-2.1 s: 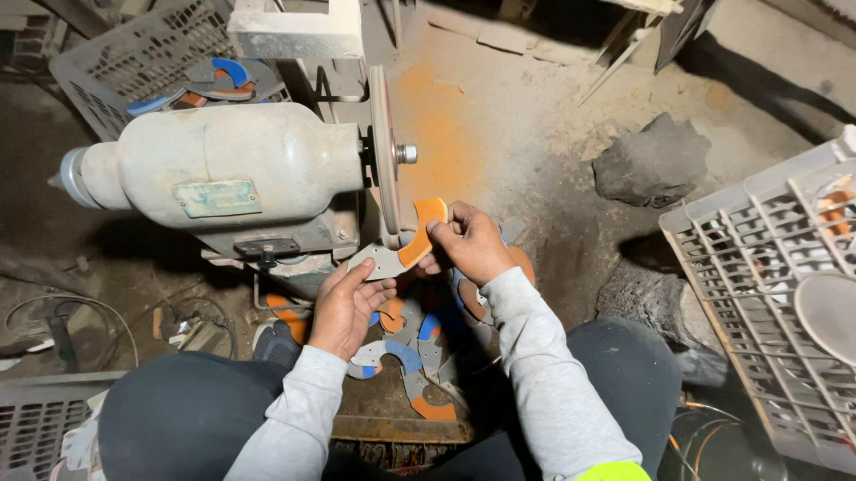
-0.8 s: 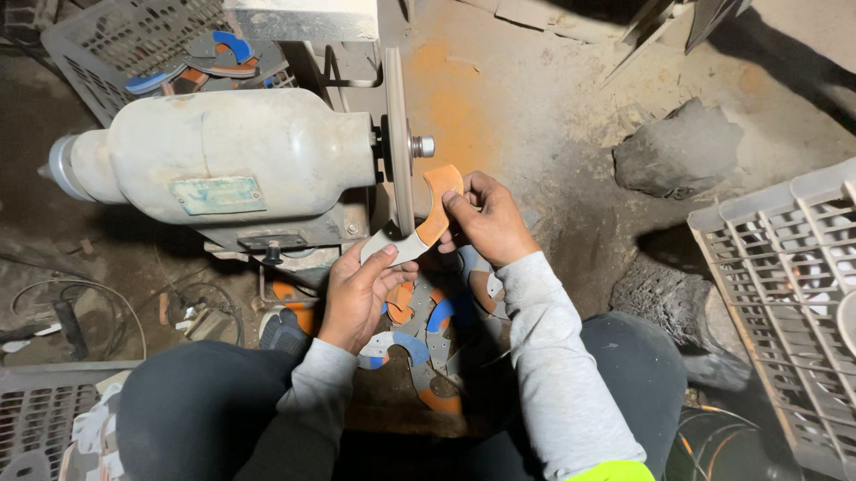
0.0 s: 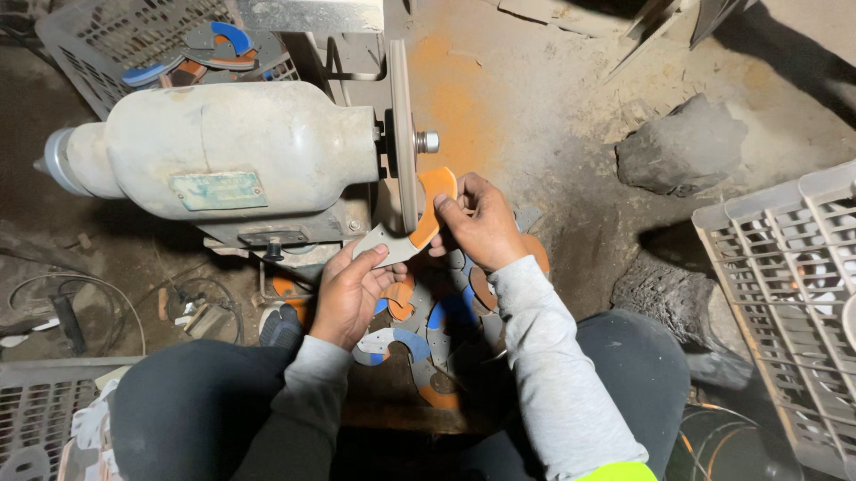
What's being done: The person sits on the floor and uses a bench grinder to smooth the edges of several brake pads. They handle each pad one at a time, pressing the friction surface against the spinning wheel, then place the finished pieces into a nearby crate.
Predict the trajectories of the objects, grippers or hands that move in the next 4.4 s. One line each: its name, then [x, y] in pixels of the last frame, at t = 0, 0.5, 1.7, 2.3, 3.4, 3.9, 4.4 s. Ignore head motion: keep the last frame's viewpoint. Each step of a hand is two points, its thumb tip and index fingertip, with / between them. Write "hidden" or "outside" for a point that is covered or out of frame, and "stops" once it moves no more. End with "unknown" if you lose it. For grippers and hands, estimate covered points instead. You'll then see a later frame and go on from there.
orange and grey curved brake pad: [416, 237] [414, 246] [409, 243] [407, 268] [425, 231] [419, 233] [415, 253]
left hand: [379, 247]/[390, 235] [385, 261]/[387, 248] [373, 243]/[381, 232] [383, 291]/[380, 274] [389, 242]/[401, 237] [383, 241]/[395, 241] [387, 266]/[392, 248]
right hand: [441, 197]/[441, 201] [455, 224]/[447, 214] [442, 204]/[447, 209] [455, 268]/[449, 242] [455, 183]/[457, 193] [447, 186]/[451, 197] [455, 226]/[450, 221]

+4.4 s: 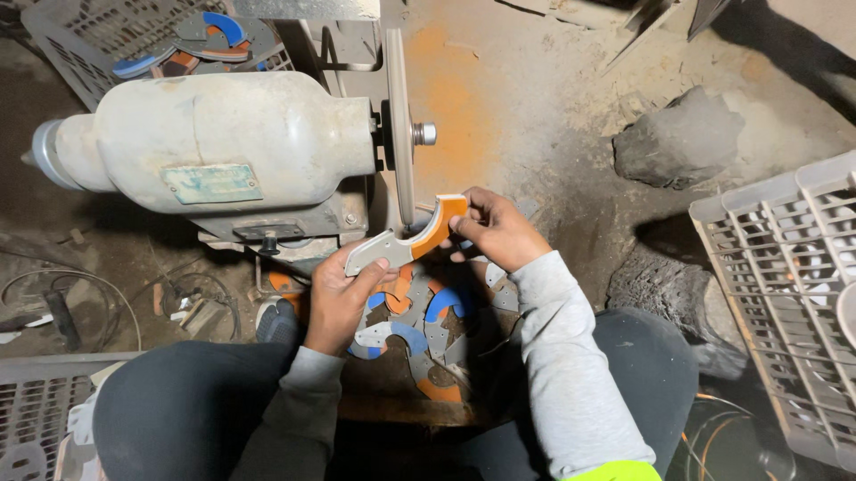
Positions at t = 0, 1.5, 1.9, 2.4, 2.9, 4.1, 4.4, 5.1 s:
orange and grey curved brake pad: [411, 247] [401, 276] [415, 302] [431, 313] [470, 261] [439, 173] [450, 191] [483, 269]
left hand: [382, 261]/[387, 242] [370, 304]/[374, 281] [389, 321]/[392, 284] [411, 302]/[425, 303] [444, 318]/[438, 284] [440, 238]/[437, 227] [448, 251]/[441, 226] [423, 291]/[430, 245]
right hand: [451, 219]/[446, 215] [441, 267]/[434, 246] [455, 275]/[452, 269] [450, 328]/[443, 296] [465, 272]/[465, 245] [444, 192]/[450, 158] [456, 208]/[462, 171] [490, 241]/[474, 244]

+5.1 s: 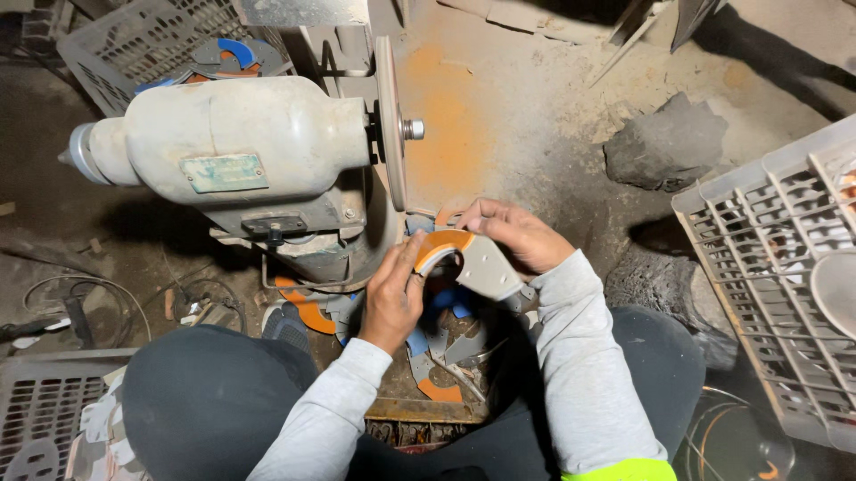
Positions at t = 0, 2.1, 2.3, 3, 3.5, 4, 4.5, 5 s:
blue and grey curved brake pad: [413, 341] [413, 341] [413, 341] [425, 320] [463, 266] [451, 216] [441, 200] [453, 248]
left hand: [415, 274]/[418, 229] [409, 328]/[399, 303] [391, 333]/[381, 319] [418, 337]/[414, 318] [469, 289]/[476, 280] [478, 246]/[492, 261] [467, 235]/[482, 249] [457, 289]/[450, 285]

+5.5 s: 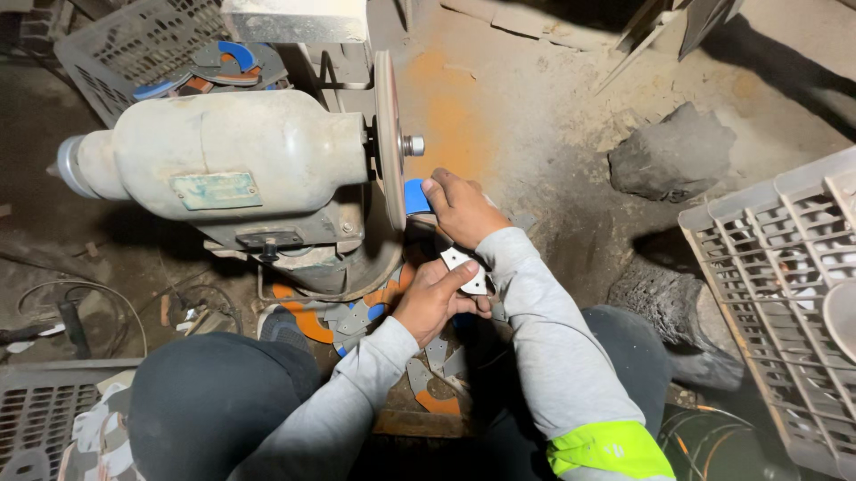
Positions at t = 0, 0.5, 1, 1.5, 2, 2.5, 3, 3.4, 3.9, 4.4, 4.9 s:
blue and grey curved brake pad: [439, 234] [450, 282] [466, 295] [451, 250] [446, 234] [441, 228] [430, 235] [428, 247] [418, 239] [417, 232] [451, 289]
left hand: [472, 265]/[485, 275] [460, 314]/[459, 309] [459, 321]/[456, 295] [493, 287]/[481, 269] [505, 259]/[500, 239] [500, 268]/[505, 257] [487, 281]/[489, 282] [454, 276]/[470, 270] [428, 267]/[450, 275] [422, 258]/[448, 271] [481, 322]/[465, 310]
right hand: [427, 183]/[435, 190] [444, 240]/[432, 235] [461, 254]/[458, 252] [447, 244]/[440, 216] [434, 233]/[426, 201] [428, 223]/[421, 195] [421, 209]/[426, 189] [416, 196]/[431, 186] [419, 190]/[439, 185] [422, 184]/[447, 181] [457, 270]/[438, 253]

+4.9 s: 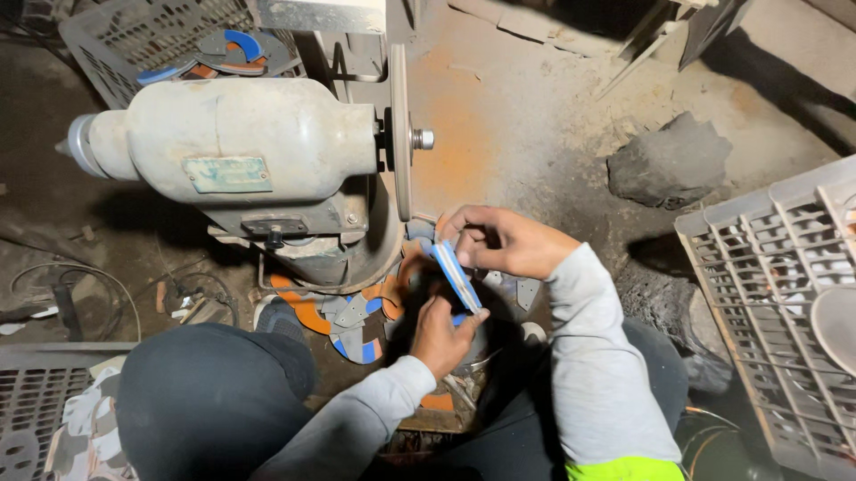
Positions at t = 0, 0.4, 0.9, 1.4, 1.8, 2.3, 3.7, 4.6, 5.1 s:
blue and grey curved brake pad: [456, 278] [463, 265] [439, 230] [436, 225] [438, 230] [435, 236] [469, 257] [441, 221] [437, 216]
left hand: [481, 314]/[466, 302] [483, 302]/[465, 283] [486, 279]/[474, 291] [491, 275]/[486, 285] [489, 276]/[494, 267] [452, 270]/[471, 261] [501, 286]/[518, 266] [498, 228]/[536, 227] [495, 255]/[509, 237]
right hand: [461, 260]/[443, 243] [460, 257]/[444, 227] [436, 224]/[433, 201] [428, 217]/[428, 198] [428, 203]/[430, 194] [420, 189]/[440, 189] [458, 225]/[470, 220] [438, 219]/[443, 187] [437, 206]/[443, 179]

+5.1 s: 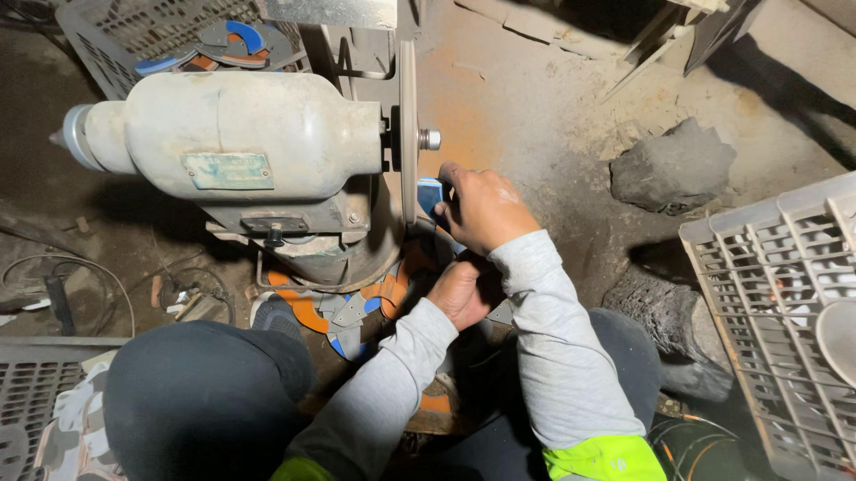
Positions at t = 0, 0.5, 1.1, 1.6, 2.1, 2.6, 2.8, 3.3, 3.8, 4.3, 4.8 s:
blue and grey curved brake pad: [439, 218] [429, 212] [427, 195] [470, 283] [453, 268] [476, 252] [471, 245] [436, 221] [432, 202] [435, 228] [439, 284]
left hand: [497, 259]/[512, 241] [454, 262]/[463, 251] [439, 242]/[450, 235] [507, 292]/[510, 285] [470, 284]/[467, 289] [507, 278]/[511, 274] [489, 277]/[490, 261] [457, 254]/[471, 253] [448, 233]/[461, 234] [464, 264]/[478, 262] [419, 309]/[425, 296]
right hand: [439, 208]/[446, 181] [435, 188]/[452, 169] [434, 165]/[453, 161] [450, 259]/[445, 243] [467, 255]/[456, 240] [477, 211]/[475, 213] [485, 200]/[472, 198] [443, 185]/[457, 183] [440, 166]/[460, 166] [435, 193]/[450, 187] [475, 292]/[462, 278]

